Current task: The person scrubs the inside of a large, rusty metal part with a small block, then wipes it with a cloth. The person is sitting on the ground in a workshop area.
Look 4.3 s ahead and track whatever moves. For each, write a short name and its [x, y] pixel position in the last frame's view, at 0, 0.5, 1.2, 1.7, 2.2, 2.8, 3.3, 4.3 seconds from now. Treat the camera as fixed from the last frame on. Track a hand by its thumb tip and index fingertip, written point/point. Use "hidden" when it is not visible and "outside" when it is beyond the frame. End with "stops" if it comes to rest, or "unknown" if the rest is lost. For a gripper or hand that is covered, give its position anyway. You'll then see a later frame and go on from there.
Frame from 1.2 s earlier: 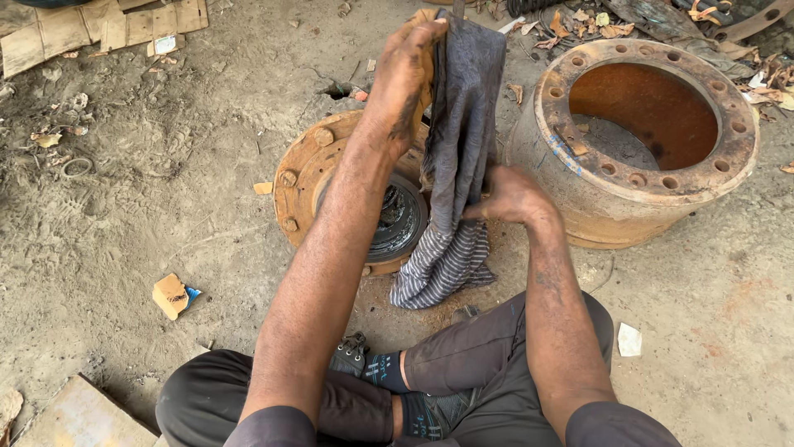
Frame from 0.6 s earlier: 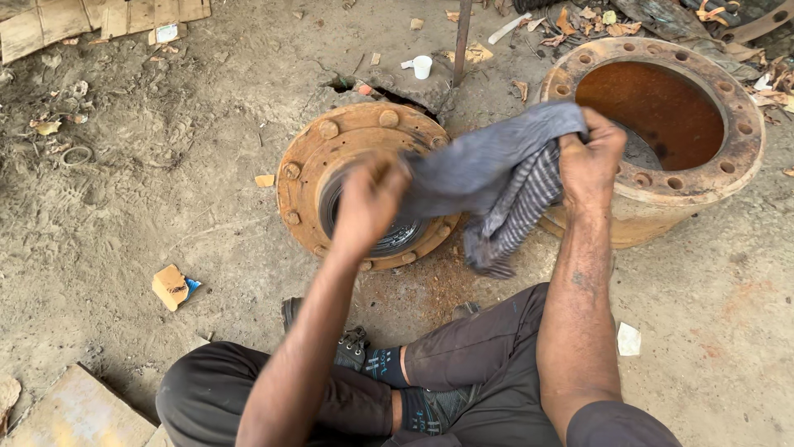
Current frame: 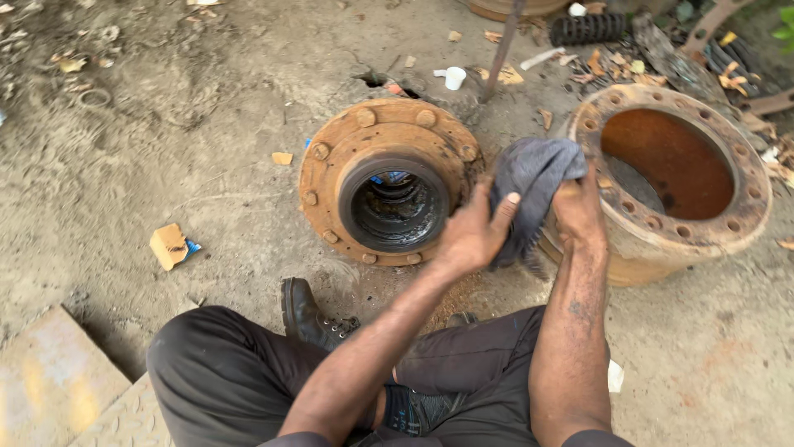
grey striped cloth rag: [533, 189] [473, 153] [447, 162] [485, 184] [465, 191] [437, 177] [455, 183] [419, 209]
left hand: [511, 197]/[484, 179] [456, 157]/[438, 155] [421, 155]/[427, 159] [482, 219]/[486, 194] [456, 214]/[467, 196] [411, 189]/[429, 172] [409, 191]/[463, 186] [385, 139]/[340, 125]
right hand: [545, 163]/[541, 154] [510, 155]/[473, 147] [523, 138]/[451, 133] [549, 166]/[488, 142] [511, 166]/[522, 127] [467, 158]/[479, 123] [451, 176]/[454, 174] [416, 190]/[405, 185]

